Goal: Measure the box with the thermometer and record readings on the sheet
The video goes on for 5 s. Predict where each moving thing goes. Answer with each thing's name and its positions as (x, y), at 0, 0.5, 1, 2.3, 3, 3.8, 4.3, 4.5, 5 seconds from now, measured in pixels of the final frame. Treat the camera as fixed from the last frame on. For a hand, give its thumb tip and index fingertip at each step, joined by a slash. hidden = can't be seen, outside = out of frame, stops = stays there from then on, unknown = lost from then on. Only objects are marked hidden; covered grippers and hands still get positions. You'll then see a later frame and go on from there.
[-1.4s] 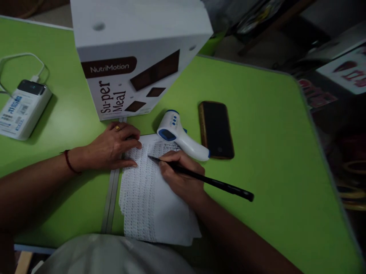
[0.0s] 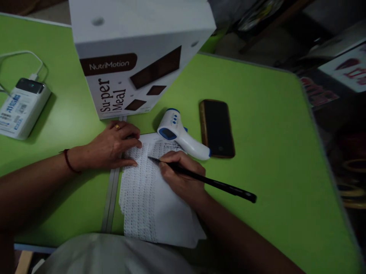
black pen: (202, 179) (206, 179) (202, 181) (202, 182) (208, 182) (209, 176) stops
right hand: (161, 162)/(162, 168) (162, 164)/(163, 168) (160, 165)/(161, 170) (160, 166)/(160, 172) (162, 165)/(166, 170) (168, 159)/(168, 163) stops

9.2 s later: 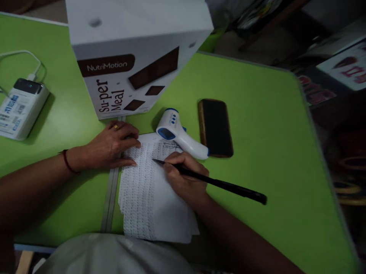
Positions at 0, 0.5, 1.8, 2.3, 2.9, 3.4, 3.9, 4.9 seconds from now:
black pen: (209, 180) (212, 183) (216, 182) (156, 182) (175, 216) stops
white and blue infrared thermometer: (178, 133) (178, 133) (178, 133) (178, 133) (192, 128) (192, 166) (189, 168) (191, 171)
white NutriMotion Super Meal box: (134, 57) (134, 57) (134, 57) (134, 57) (124, 77) (157, 116) (157, 115) (161, 116)
left hand: (139, 167)/(138, 147) (139, 167)/(138, 148) (139, 168)/(138, 147) (127, 145)/(121, 121) (114, 115)/(91, 84) (132, 148)/(117, 113) (131, 148)/(118, 113) (133, 150)/(120, 111)
right hand: (165, 164)/(168, 170) (166, 165)/(169, 170) (169, 163)/(171, 171) (162, 161)/(144, 155) (178, 147)/(197, 124) (161, 178)/(159, 174) (162, 183)/(155, 172) (159, 185)/(154, 176)

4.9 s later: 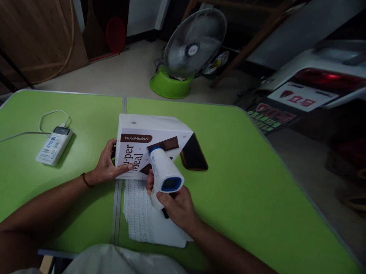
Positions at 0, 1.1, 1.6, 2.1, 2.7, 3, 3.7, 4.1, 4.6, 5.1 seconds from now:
black pen: (165, 213) (165, 213) (157, 191) (164, 182) (174, 168) (173, 173) (171, 175) stops
white and blue infrared thermometer: (164, 175) (156, 156) stops
white NutriMotion Super Meal box: (149, 145) (128, 119) (131, 117) stops
left hand: (134, 168)/(123, 142) (120, 144)/(105, 122) (119, 146)/(100, 126) (139, 180)/(136, 163) (141, 183)/(138, 162) (141, 183)/(137, 163) (139, 177)/(138, 163) (138, 176)/(139, 173) stops
right hand: (152, 190)/(151, 187) (160, 163)/(160, 153) (152, 178)/(153, 175) unknown

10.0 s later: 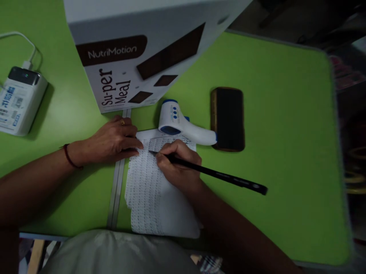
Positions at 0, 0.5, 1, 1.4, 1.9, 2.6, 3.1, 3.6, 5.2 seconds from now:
black pen: (208, 171) (210, 172) (207, 172) (207, 175) (208, 174) (207, 175) (208, 176) (211, 175) (150, 184)
left hand: (140, 153)/(140, 148) (140, 153)/(140, 149) (140, 154)/(140, 148) (140, 154)/(140, 148) (140, 154)/(140, 148) (141, 154)/(140, 148) (140, 154)/(140, 148) (140, 154)/(140, 148) (116, 121)/(82, 93)
right hand: (158, 155)/(163, 159) (160, 154)/(166, 159) (158, 156)/(163, 161) (157, 157)/(163, 163) (160, 156)/(165, 161) (158, 158)/(162, 164) (159, 158)/(164, 164) (161, 158)/(167, 164) (199, 121)/(213, 120)

